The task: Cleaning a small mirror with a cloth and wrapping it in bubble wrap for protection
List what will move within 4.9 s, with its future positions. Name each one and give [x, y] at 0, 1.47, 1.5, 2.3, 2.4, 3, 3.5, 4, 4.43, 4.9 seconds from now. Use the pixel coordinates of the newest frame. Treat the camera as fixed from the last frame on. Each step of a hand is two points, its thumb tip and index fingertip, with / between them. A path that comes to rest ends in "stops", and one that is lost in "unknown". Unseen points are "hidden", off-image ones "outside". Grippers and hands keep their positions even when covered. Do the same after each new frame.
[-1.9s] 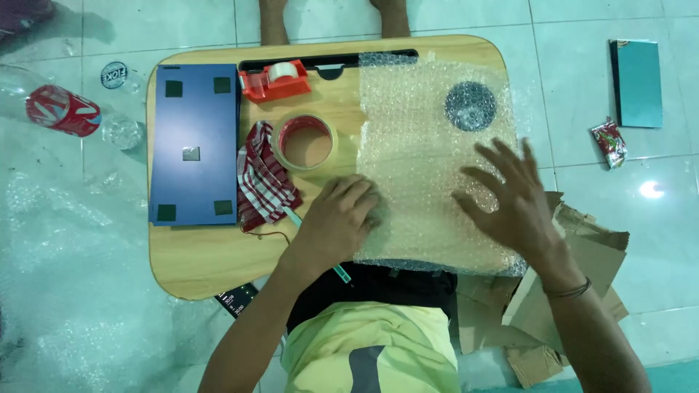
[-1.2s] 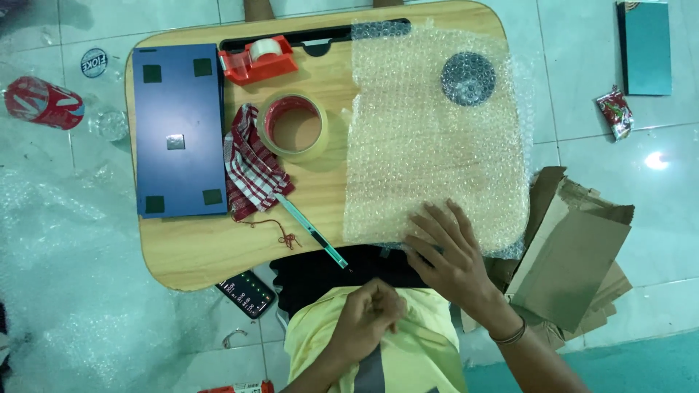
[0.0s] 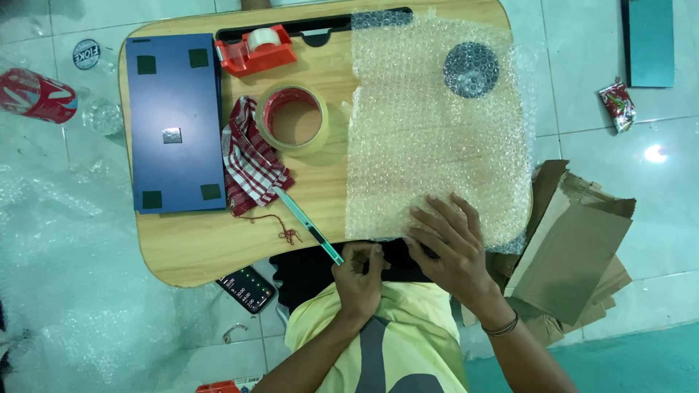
left hand: [377, 248]/[379, 250] [232, 250]/[245, 232] [232, 252]/[246, 230] [267, 235]/[282, 209] [270, 227]/[273, 207] [296, 230]/[293, 218] [423, 259]/[417, 251] [412, 246]/[413, 243] [392, 293]/[392, 282] [324, 269]/[323, 261]
right hand: [405, 232]/[408, 233] [401, 235]/[405, 233] [401, 236]/[405, 233] [411, 257]/[405, 233] [415, 251]/[409, 232] [435, 216]/[434, 189] [431, 242]/[431, 234] [424, 240]/[431, 238] [430, 240]/[432, 236] [424, 251]/[427, 233]

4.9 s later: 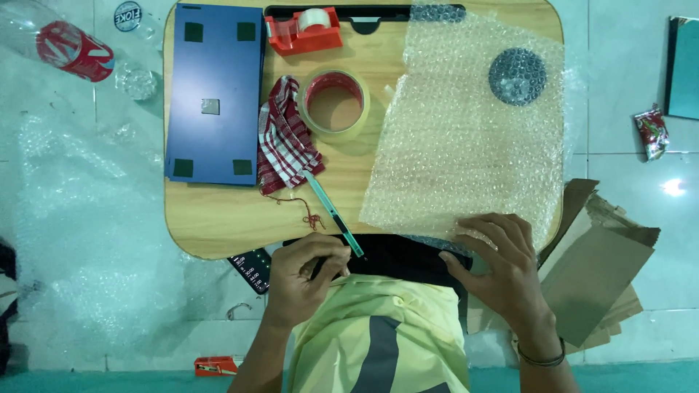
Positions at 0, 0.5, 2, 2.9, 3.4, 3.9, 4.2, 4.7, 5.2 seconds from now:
clear bubble wrap sheet: [471, 126] [470, 132] [477, 140] [473, 137] [479, 135] [477, 137] [479, 135] [485, 135] [486, 134]
left hand: [347, 263]/[348, 255] [326, 258]/[320, 250] [388, 98]/[386, 85] [396, 89]/[404, 96] [388, 83]/[394, 88] [392, 89]/[398, 105] [398, 80]/[392, 97] [390, 85]/[384, 98] [386, 89]/[383, 93]
right hand: [446, 257]/[453, 240] [446, 262]/[456, 245] [377, 124]/[410, 132] [408, 124]/[415, 125] [418, 114]/[418, 118] [413, 111]/[418, 110] [410, 111]/[415, 111] [416, 108]/[417, 111] [417, 104]/[416, 110]

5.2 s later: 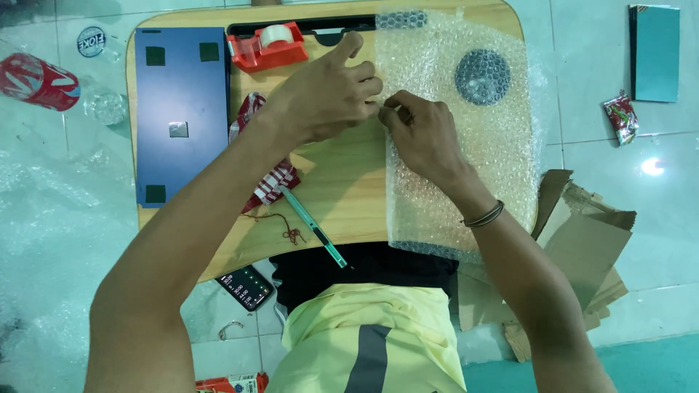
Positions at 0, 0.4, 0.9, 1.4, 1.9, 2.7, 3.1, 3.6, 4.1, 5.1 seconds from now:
clear bubble wrap sheet: [460, 135] [460, 137] [459, 135] [461, 137] [459, 141] [442, 134] [440, 135] [440, 133] [437, 138] [435, 140]
left hand: [355, 98]/[354, 103] [367, 113]/[363, 106] [367, 105]/[377, 87] [357, 94]/[382, 73] [356, 91]/[383, 58] [277, 132]/[275, 137] [239, 224]/[245, 219] [232, 250]/[249, 240] [288, 265]/[280, 242] [467, 280]/[464, 279]
right hand: [386, 112]/[386, 117] [391, 113]/[388, 112] [388, 112]/[388, 113] [387, 111]/[388, 110] [386, 111]/[388, 111] [366, 125]/[378, 127] [365, 132]/[377, 124] [381, 122]/[382, 121] [513, 158]/[508, 150] [496, 263]/[495, 260]

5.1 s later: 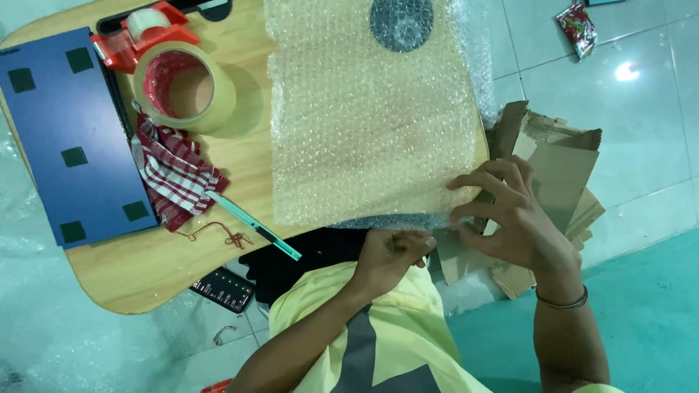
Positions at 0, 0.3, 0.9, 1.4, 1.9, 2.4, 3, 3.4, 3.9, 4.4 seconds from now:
left hand: [429, 246]/[429, 244] [424, 239]/[422, 243] [395, 254]/[390, 262] [158, 268]/[153, 261] [199, 294]/[195, 261] [150, 267]/[146, 254] [156, 274]/[153, 257] [171, 266]/[160, 278] [163, 270]/[156, 251] [155, 250]/[152, 248]
right hand: [455, 224]/[452, 221] [433, 221]/[438, 218] [428, 220]/[433, 216] [426, 220]/[428, 215] [423, 223]/[424, 217] [423, 218]/[425, 211] [428, 233]/[425, 209] [430, 233]/[427, 210] [440, 248]/[442, 208] [301, 21]/outside

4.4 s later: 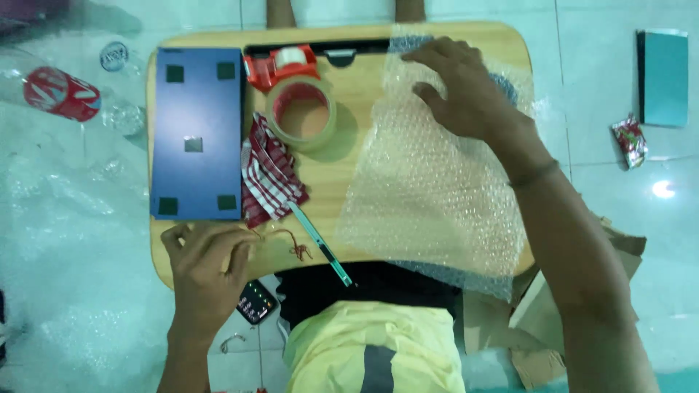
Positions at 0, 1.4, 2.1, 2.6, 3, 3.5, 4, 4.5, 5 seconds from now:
clear bubble wrap sheet: [442, 169] [447, 179] [446, 185] [431, 183] [415, 186] [428, 155] [418, 158] [424, 166] [428, 180]
left hand: [251, 242]/[253, 239] [366, 73]/[382, 62] [372, 69]/[382, 59] [369, 66]/[374, 59] [343, 38]/[344, 28] [250, 215]/[249, 203] [246, 263]/[256, 240] [228, 239]/[231, 205] [303, 135]/[306, 110]
right hand: [421, 90]/[406, 59] [402, 80]/[398, 44] [402, 82]/[399, 76] [399, 87]/[397, 85] [400, 87]/[398, 74] [407, 74]/[421, 30] [465, 110]/[488, 62] [471, 141]/[486, 102] [433, 102]/[448, 44]

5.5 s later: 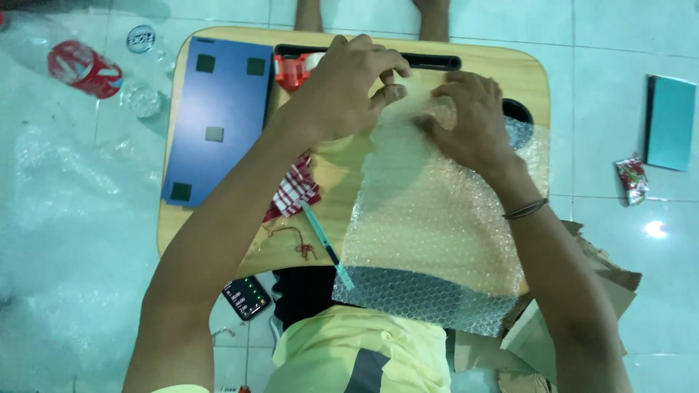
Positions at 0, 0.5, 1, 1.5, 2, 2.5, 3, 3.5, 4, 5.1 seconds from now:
left hand: [402, 94]/[406, 75] [419, 87]/[415, 72] [417, 75]/[409, 83] [402, 68]/[391, 80] [408, 62]/[414, 51] [417, 102]/[434, 94] [423, 94]/[420, 91] [388, 91]/[401, 91] [357, 66]/[359, 61] [240, 243]/[241, 243]
right hand: [417, 121]/[437, 97] [429, 122]/[437, 106] [419, 103]/[426, 99] [417, 104]/[419, 100] [425, 100]/[427, 99] [422, 108]/[430, 101] [425, 106]/[431, 98] [423, 105]/[425, 97] [430, 105]/[443, 85] [435, 99]/[442, 80]

